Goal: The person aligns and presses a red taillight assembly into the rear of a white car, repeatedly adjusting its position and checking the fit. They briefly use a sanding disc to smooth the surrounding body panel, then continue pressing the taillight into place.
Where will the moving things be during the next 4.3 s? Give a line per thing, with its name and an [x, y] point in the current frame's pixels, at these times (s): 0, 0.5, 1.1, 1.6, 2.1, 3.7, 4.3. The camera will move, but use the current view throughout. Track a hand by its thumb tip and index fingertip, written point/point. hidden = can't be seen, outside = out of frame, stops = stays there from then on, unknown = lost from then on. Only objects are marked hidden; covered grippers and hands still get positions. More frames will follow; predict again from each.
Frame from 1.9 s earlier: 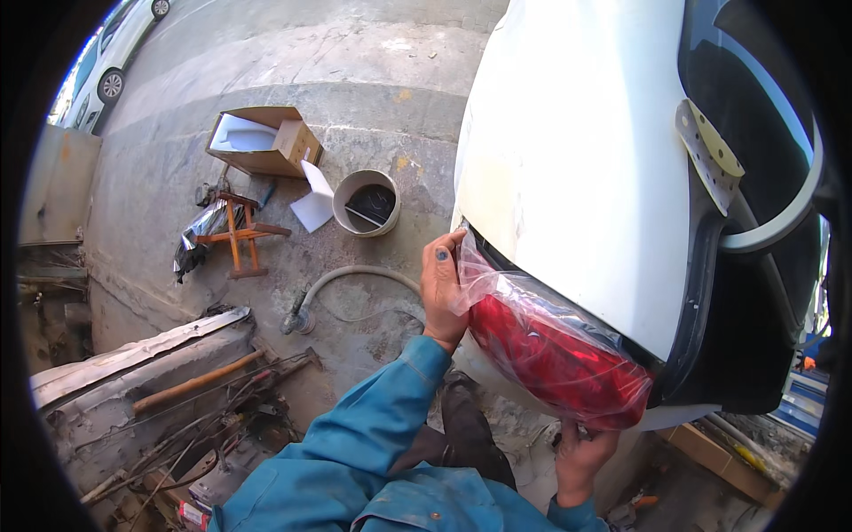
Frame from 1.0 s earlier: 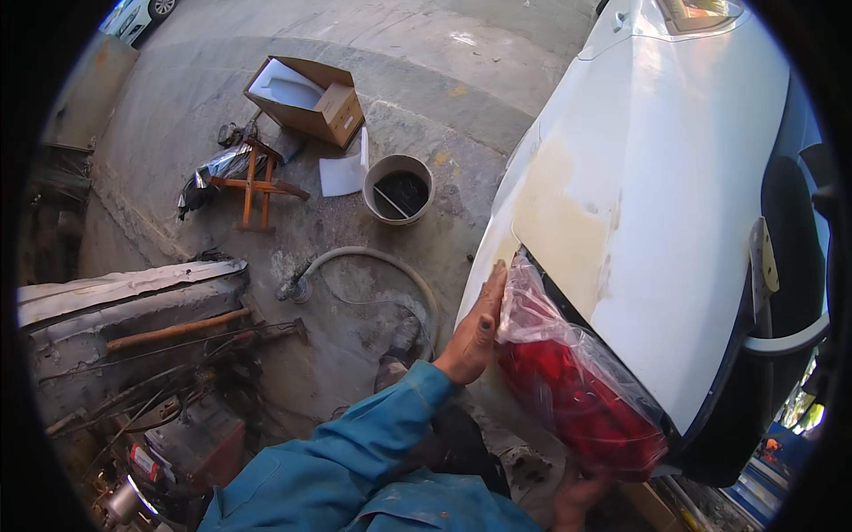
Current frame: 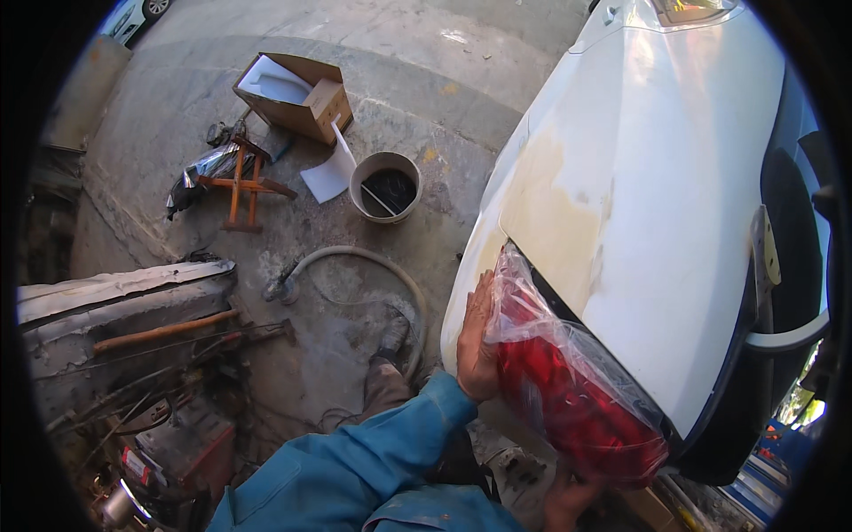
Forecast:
red taillight assembly with plastic film: [575, 383] [557, 372] [569, 411] [545, 397] [538, 425] [538, 423] [552, 417]
left hand: [501, 330]/[504, 282] [505, 350]/[490, 258] [595, 419]/[594, 321] [597, 466]/[613, 389] [597, 490]/[606, 415] [611, 488]/[646, 369] [632, 486]/[653, 376]
right hand: [563, 457]/[579, 445] [551, 444]/[585, 432] [541, 446]/[574, 434] [547, 442]/[538, 431] [555, 428]/[539, 407] [543, 428]/[532, 408] [548, 434]/[529, 410]

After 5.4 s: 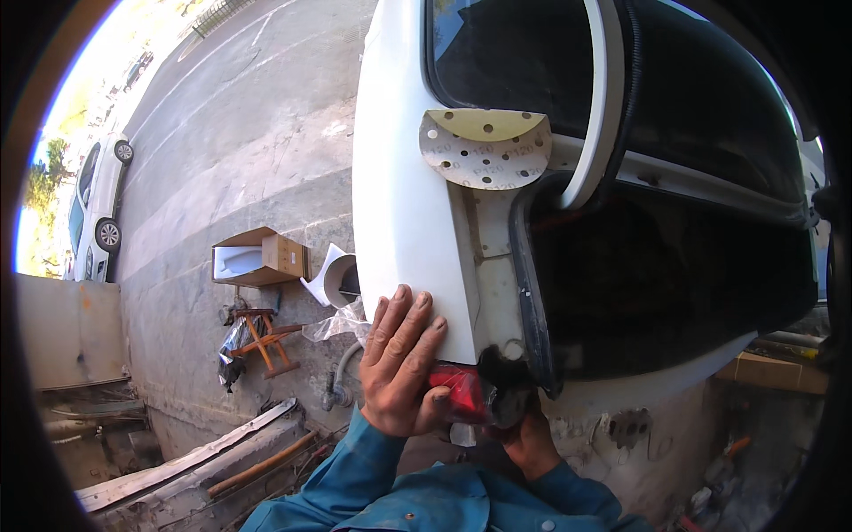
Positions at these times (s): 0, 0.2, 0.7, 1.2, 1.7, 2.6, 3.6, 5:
red taillight assembly with plastic film: [466, 394] [471, 389] [425, 351] [484, 374] [489, 392] [443, 375] [599, 508] [703, 343]
left hand: [451, 392]/[439, 318] [452, 386]/[439, 318] [469, 407]/[441, 328] [401, 358]/[420, 334] [411, 336]/[409, 315] [345, 312]/[364, 321] [471, 372]/[478, 361] [382, 272]/[384, 273]
right hand: [530, 391]/[509, 385] [520, 401]/[501, 407] [508, 416]/[541, 403] [506, 418]/[553, 382] [494, 427]/[526, 392] [475, 427]/[538, 397] outside [738, 356]/[744, 337]

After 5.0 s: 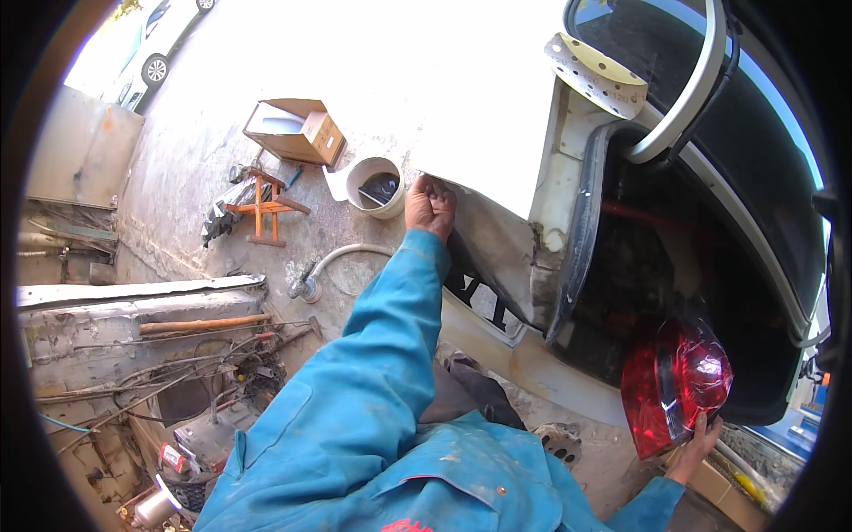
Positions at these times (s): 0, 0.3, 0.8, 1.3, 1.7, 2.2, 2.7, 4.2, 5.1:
red taillight assembly with plastic film: [674, 388] [670, 388] [671, 386] [672, 390] [658, 392] [586, 470] [431, 313] [451, 260] [441, 267]
left hand: [425, 167]/[426, 169] [421, 168]/[427, 171] [425, 175]/[427, 171] [374, 256]/[368, 256] [323, 334]/[311, 336] [425, 332]/[443, 320] [351, 251]/[388, 232] [410, 261]/[402, 194] [409, 264]/[403, 186]
right hand: [702, 415]/[711, 404] [699, 418]/[707, 407] [699, 415]/[707, 404] [702, 410]/[709, 404] [691, 418]/[699, 412] outside/[664, 499] [412, 401]/[477, 370] [459, 317]/[537, 293] [512, 339]/[515, 334]

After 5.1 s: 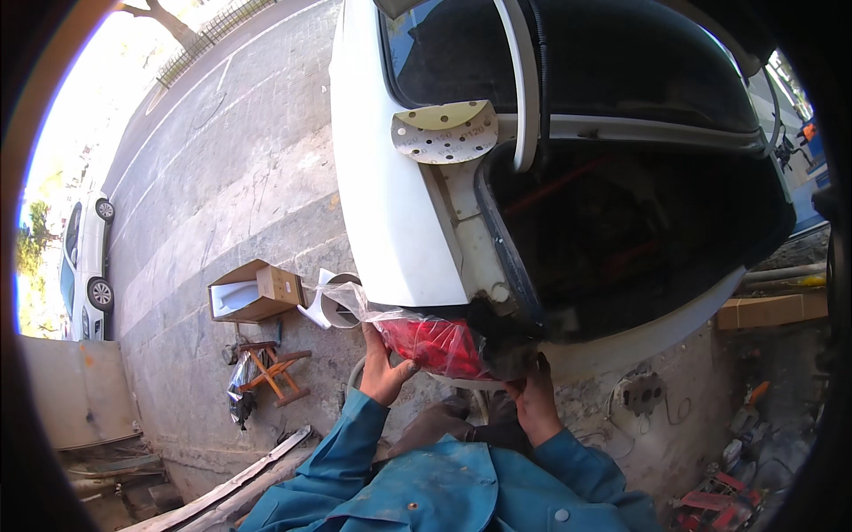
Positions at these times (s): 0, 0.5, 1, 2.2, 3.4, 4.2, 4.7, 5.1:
red taillight assembly with plastic film: [439, 346] [442, 343] [470, 327] [478, 311] [465, 318] [487, 318] [457, 329] [459, 322]
left hand: [413, 368]/[369, 306] [420, 365]/[369, 300] [448, 357]/[371, 289] [481, 360]/[394, 318] [471, 364]/[386, 308] [458, 366]/[381, 310] [452, 369]/[377, 313] [452, 365]/[378, 329]
right hand: [531, 357]/[533, 348] [530, 355]/[524, 346] [514, 376]/[534, 343] [524, 359]/[539, 355] unknown

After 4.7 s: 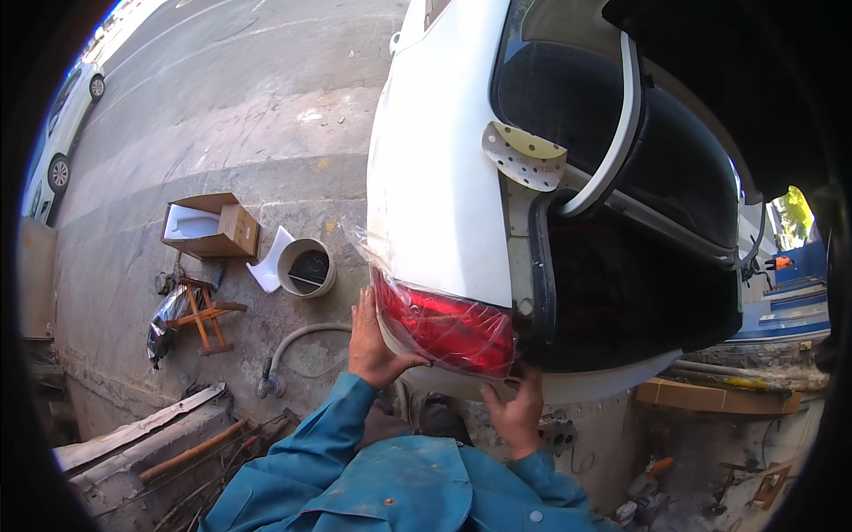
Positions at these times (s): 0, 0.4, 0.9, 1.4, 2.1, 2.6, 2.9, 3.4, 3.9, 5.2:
red taillight assembly with plastic film: [446, 329] [447, 322] [461, 305] [459, 303] [473, 303] [470, 314] [473, 318] [472, 318] [471, 318] [458, 329]
left hand: [426, 364]/[371, 290] [426, 360]/[364, 306] [442, 343]/[384, 312] [424, 339]/[381, 299] unknown
right hand: [488, 383]/[515, 363] [479, 378]/[503, 354] [489, 372]/[506, 349] [491, 368]/[505, 355] [504, 370]/[511, 350] [519, 385]/[533, 364] [517, 385]/[527, 365] [509, 384]/[518, 364] [509, 384]/[518, 364] [502, 385]/[511, 366]

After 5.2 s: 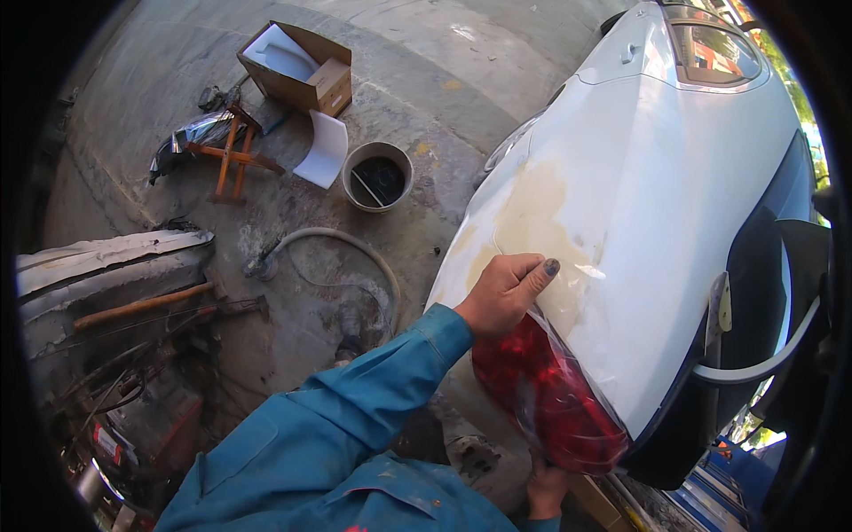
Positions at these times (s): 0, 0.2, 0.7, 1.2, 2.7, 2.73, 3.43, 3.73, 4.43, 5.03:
red taillight assembly with plastic film: [549, 396] [550, 395] [546, 382] [545, 382] [550, 372] [548, 374] [538, 362] [555, 397] [556, 393] [556, 383]
left hand: [553, 266]/[539, 288] [559, 276]/[532, 304] [501, 321]/[488, 319] [507, 293]/[502, 283] [484, 397]/[492, 328] [486, 403]/[493, 333] [538, 426]/[527, 387] [542, 424]/[532, 388] [542, 426]/[533, 387] [537, 431]/[520, 386]
right hand: [531, 448]/[545, 434] [529, 450]/[542, 435] [521, 454]/[536, 438] [530, 447]/[544, 434] [517, 432]/[531, 414] [517, 429]/[533, 411] [516, 429]/[522, 412] [540, 427]/[534, 421] [506, 414]/[516, 402] [511, 409]/[519, 404]

